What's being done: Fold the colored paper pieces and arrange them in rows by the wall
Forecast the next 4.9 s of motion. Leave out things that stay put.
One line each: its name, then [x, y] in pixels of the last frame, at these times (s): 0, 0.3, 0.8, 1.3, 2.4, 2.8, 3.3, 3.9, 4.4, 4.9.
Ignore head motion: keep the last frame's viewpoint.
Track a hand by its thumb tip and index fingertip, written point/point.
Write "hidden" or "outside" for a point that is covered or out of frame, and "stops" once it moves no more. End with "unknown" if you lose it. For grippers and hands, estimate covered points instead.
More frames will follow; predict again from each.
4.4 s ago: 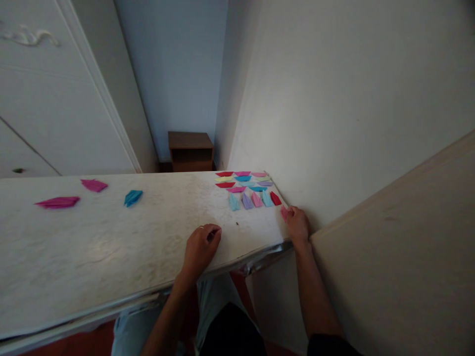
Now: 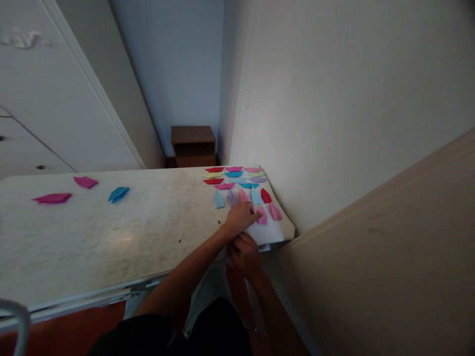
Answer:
blue paper boat: [119, 194] [119, 194] [119, 194] [119, 194] [116, 201] [117, 207] [106, 215] [116, 233] [195, 221] [246, 216]
left hand: [261, 213]/[254, 214] [260, 221]/[263, 217] [262, 221]/[257, 218] [247, 215]/[246, 214] [98, 239]/[110, 246] [97, 239]/[108, 247] [89, 239]/[103, 245] [116, 246]/[127, 244] [177, 236]/[184, 240] [210, 232]/[213, 233]
right hand: [230, 241]/[225, 244] [228, 241]/[225, 247] [230, 241]/[226, 247] [229, 239]/[224, 242] [125, 202]/[112, 199] [125, 210]/[119, 208] [102, 224]/[114, 223] [111, 242]/[121, 240] [196, 223]/[199, 218] [249, 217]/[250, 211]

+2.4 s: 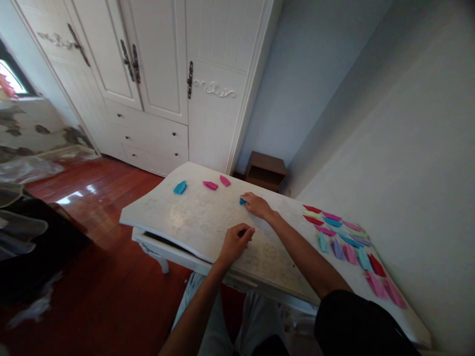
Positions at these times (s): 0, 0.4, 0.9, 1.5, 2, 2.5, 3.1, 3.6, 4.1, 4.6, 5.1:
blue paper boat: [243, 201] [244, 206] [250, 211] [267, 231] [314, 251] [360, 274] stops
left hand: [254, 228]/[253, 236] [254, 228]/[253, 237] [252, 226]/[251, 234] [267, 241]/[265, 242] [305, 258]/[303, 264] [325, 270]/[324, 272] [327, 269]/[324, 272] [327, 269]/[325, 272] [320, 269]/[320, 274] [206, 210]/[206, 209] [182, 192]/[179, 184]
right hand: [248, 204]/[240, 198] [249, 210]/[244, 207] [248, 217]/[249, 218] [268, 237]/[263, 237] [322, 256]/[313, 249] [370, 279]/[362, 271] [360, 289]/[355, 278] [356, 284]/[353, 274] [317, 266]/[306, 266] [299, 253]/[293, 255] [296, 252]/[293, 252]

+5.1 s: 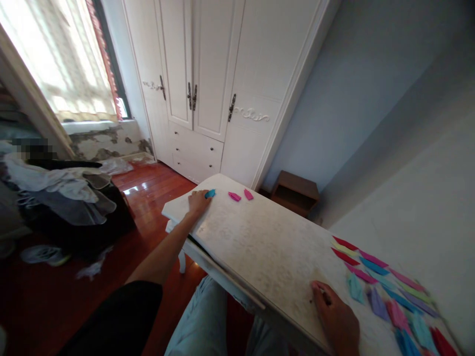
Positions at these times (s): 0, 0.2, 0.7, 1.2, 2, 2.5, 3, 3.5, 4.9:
blue paper boat: [210, 194] [214, 197] [238, 221] [309, 268] [352, 291] [374, 317] [386, 329] [387, 330] [390, 336]
left hand: [210, 198]/[209, 191] [212, 203]/[215, 196] [237, 226]/[235, 218] [313, 280]/[304, 274] [356, 305]/[357, 305] [383, 319]/[369, 302] [397, 329]/[383, 318] [391, 327]/[382, 324] [277, 260]/[279, 262]
right hand: [316, 286]/[312, 286] [315, 285]/[313, 286] [315, 286]/[312, 286] [316, 288]/[309, 285] [366, 308]/[348, 301] [391, 329]/[374, 336] outside outside/[392, 352] unknown

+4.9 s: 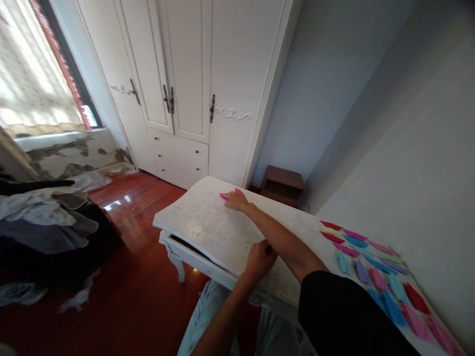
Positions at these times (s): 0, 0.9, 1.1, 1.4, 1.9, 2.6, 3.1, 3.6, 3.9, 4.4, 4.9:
magenta paper boat: hidden [224, 206] [230, 211] [257, 214] [321, 260] [352, 287] stops
left hand: [274, 251]/[276, 253] [274, 251]/[277, 252] [275, 248]/[277, 250] [276, 246]/[275, 250] [288, 250]/[286, 256] [351, 283]/[349, 285] [349, 280]/[346, 283] [345, 281]/[345, 275] [301, 259]/[303, 259] [240, 208]/[241, 206] [244, 192]/[237, 190]

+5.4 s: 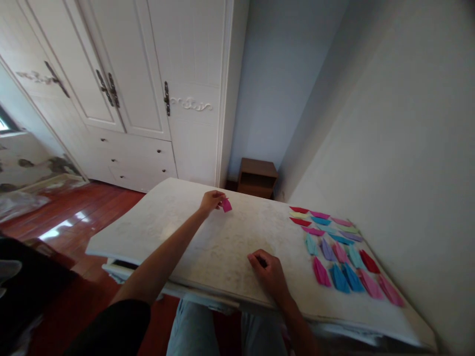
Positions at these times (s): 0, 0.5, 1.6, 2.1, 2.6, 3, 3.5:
small magenta paper boat: [226, 205] [305, 255] [303, 255] stops
left hand: [227, 196]/[225, 196] [304, 242]/[298, 241] [301, 241]/[298, 244] [249, 239]/[246, 244] [228, 245]/[224, 255] [231, 246]/[226, 255] [224, 249]/[221, 260]
right hand: [250, 255]/[250, 265] [250, 264]/[250, 272] [255, 273]/[251, 277] [257, 267]/[253, 268] [257, 264]/[256, 260] [258, 267]/[256, 263] [266, 268]/[263, 266]

